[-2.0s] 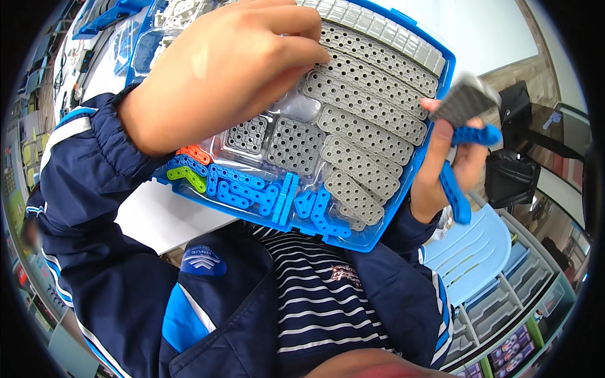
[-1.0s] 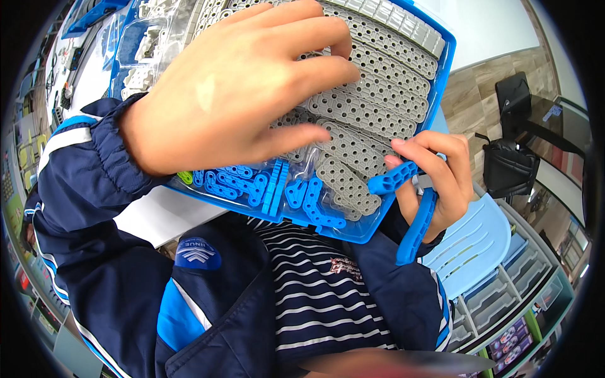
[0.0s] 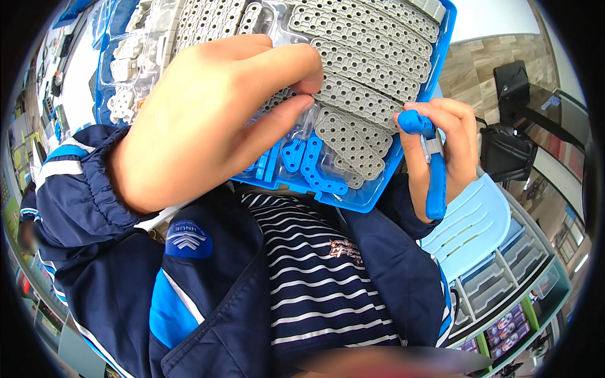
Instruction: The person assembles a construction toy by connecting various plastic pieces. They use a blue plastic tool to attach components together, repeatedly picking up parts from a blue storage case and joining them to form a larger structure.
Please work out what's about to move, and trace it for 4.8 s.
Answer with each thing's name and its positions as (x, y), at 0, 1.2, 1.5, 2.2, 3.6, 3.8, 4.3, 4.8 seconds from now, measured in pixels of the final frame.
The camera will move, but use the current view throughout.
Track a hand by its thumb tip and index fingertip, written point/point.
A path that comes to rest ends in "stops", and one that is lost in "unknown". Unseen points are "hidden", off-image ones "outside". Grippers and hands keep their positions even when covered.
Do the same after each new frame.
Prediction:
blue pin-puller pliers: (433, 156) (414, 200) (411, 221) (402, 273) (375, 278) (374, 267) (389, 216) (364, 190)
stack of long dark gray plates: hidden hidden hidden (80, 130) (108, 68) (106, 68) (28, 135) (33, 129)
left hand: (290, 99)/(307, 83) (292, 107)/(315, 87) (224, 150)/(264, 112) (65, 186)/(59, 176) (113, 76)/(106, 52) (112, 77)/(103, 57) unknown
right hand: (397, 129)/(412, 107) (383, 158)/(393, 151) (381, 176)/(390, 172) (369, 237)/(411, 207) (329, 240)/(378, 218) (326, 223)/(372, 202) (343, 156)/(372, 153) (313, 130)/(337, 127)

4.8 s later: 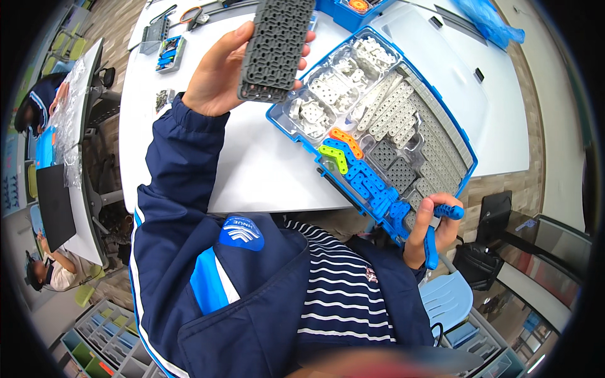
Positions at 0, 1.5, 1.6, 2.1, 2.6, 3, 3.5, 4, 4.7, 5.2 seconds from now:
blue pin-puller pliers: (436, 225) (464, 220) (462, 220) (461, 222) (461, 220) stops
stack of long dark gray plates: (276, 45) (257, 63) stops
bunch of long white beams: (375, 98) (375, 98) (375, 98) (375, 98) (375, 98) (375, 98) (390, 97) (384, 93) stops
left hand: (237, 21)/(299, 24) (258, 69)/(242, 50) (258, 68)/(244, 45) (376, 110)/(372, 97) (377, 109)/(368, 103) (371, 109)/(364, 102) (381, 116)/(368, 109) (377, 118)/(363, 111) (377, 117)/(365, 110) (377, 126)/(367, 108)
right hand: (424, 197)/(433, 199) (460, 206)/(461, 207) (460, 204)/(461, 205) (462, 201)/(461, 202) (459, 198)/(459, 196) (458, 196)/(457, 195) (454, 195)/(456, 196) stops

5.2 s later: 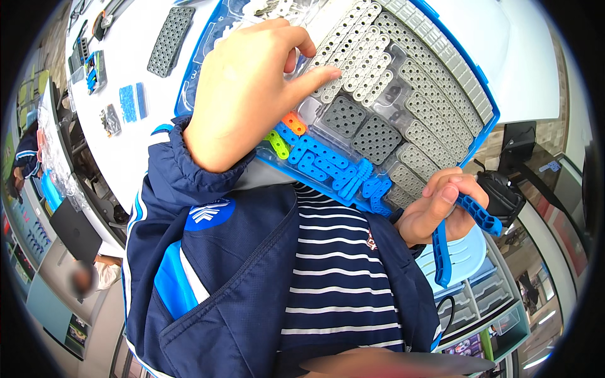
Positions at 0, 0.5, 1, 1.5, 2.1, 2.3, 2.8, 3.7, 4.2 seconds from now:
blue pin-puller pliers: (456, 220) (455, 218) (455, 214) (457, 216) (455, 218) (455, 218) (465, 233) (468, 224) hidden
bunch of long white beams: (324, 26) (324, 26) (334, 12) (331, 9) (333, 8) (334, 4) outside (310, 13) (331, 17)
left hand: (329, 75)/(308, 52) (309, 45)/(305, 32) (317, 40)/(306, 35) (315, 46)/(310, 40) (315, 56)/(303, 51) (320, 40)/(296, 40) (256, 31)/(250, 29) (287, 54)/(284, 47) (312, 58)/(303, 50)
right hand: (451, 184)/(459, 180) (452, 183)/(457, 179) (453, 180)/(457, 175) (454, 183)/(461, 177) (455, 185)/(460, 179) (454, 185)/(459, 178) (474, 198)/(470, 193) (474, 188)/(473, 187) unknown

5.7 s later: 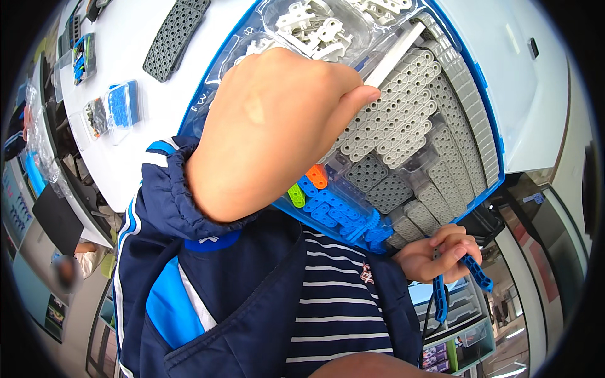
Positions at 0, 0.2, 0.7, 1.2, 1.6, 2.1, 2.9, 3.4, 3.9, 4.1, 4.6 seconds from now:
blue pin-puller pliers: (454, 275) (454, 273) (454, 268) (454, 267) (455, 265) (453, 258) (458, 259) (393, 357) (230, 298) (212, 273) (203, 262)
bunch of long white beams: (386, 64) (384, 64) (391, 71) (393, 69) (381, 68) outside (333, 5) stops
small dark gray square plate: hidden hidden hidden hidden hidden hidden hidden hidden (178, 181) (192, 173) (201, 172)
small blue pin: hidden hidden hidden hidden hidden hidden hidden hidden (172, 212) (182, 202) (191, 198)
left hand: (356, 94)/(347, 84) (362, 102)/(353, 82) (354, 107)/(349, 92) (360, 106)/(353, 87) (346, 105)/(337, 98) (316, 20)/(305, 14) unknown
right hand: (465, 248)/(466, 242) (466, 246)/(465, 241) (468, 242)/(458, 238) (468, 241)/(458, 238) (466, 240)/(463, 234) (465, 233)/(464, 226) (469, 246)/(472, 233) (377, 355)/(429, 335) (202, 293)/(228, 265) (205, 293)/(206, 239) (199, 253)/(205, 276)

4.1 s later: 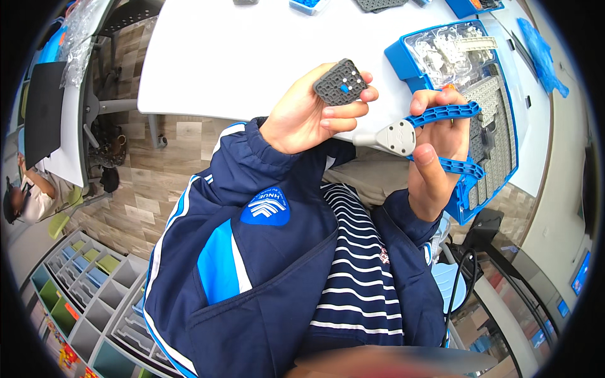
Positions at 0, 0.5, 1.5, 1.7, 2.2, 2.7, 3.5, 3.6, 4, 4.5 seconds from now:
blue pin-puller pliers: (416, 139) (398, 130) (404, 46) (401, 44) (430, 73) (388, 77) (373, 93) (369, 98) (381, 133) (369, 160)
small dark gray square plate: (340, 83) (342, 90) (301, 85) (299, 73) (321, 62) (343, 52) (337, 95) (335, 105) (353, 121) (340, 156)
white corner connector: hidden hidden (304, 73) (309, 66) (321, 50) (334, 33) (338, 88) (339, 94) (340, 117) (327, 156)
small blue pin: (345, 89) (348, 94) (329, 50) (326, 41) hidden hidden hidden hidden hidden hidden
left hand: (337, 60)/(371, 79) (340, 70)/(372, 82) (311, 43)/(329, 51) (319, 40)/(329, 51) outside (334, 28)/(357, 25) (338, 87)/(339, 73) (335, 96)/(334, 77) (339, 129)/(334, 95) (330, 163)/(320, 131)
right hand: (412, 156)/(446, 90) (339, 151)/(432, 124) (430, 17)/(433, 35) (403, 17)/(420, 32) (424, 57)/(453, 59) (364, 70)/(377, 50) (343, 90)/(346, 90) (341, 97)/(345, 95) (356, 123)/(357, 108) (347, 158)/(345, 140)

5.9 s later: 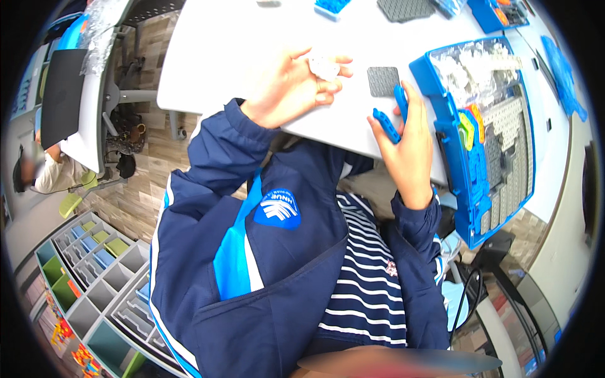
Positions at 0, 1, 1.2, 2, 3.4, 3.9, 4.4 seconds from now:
blue pin-puller pliers: (393, 115) (367, 120) (366, 124) (370, 158) (367, 156) (375, 150) (371, 150)
stack of long dark gray plates: (406, 8) (406, 8) (406, 8) (406, 8) (406, 8) (418, 6) (419, 5)
small dark gray square plate: (383, 81) (383, 81) (383, 81) (466, 97) (493, 149) stops
left hand: (309, 47)/(349, 63) (493, 50)/(496, 38) (478, 18)/(477, 12) (444, 108)/(478, 84) outside (411, 18)/outside (427, 17)/outside
right hand: (374, 122)/(406, 85) (363, 123)/(387, 92) (363, 124)/(385, 93) (373, 152)/(383, 130) (370, 150)/(378, 127) (380, 141)/(389, 120) (374, 143)/(385, 122)

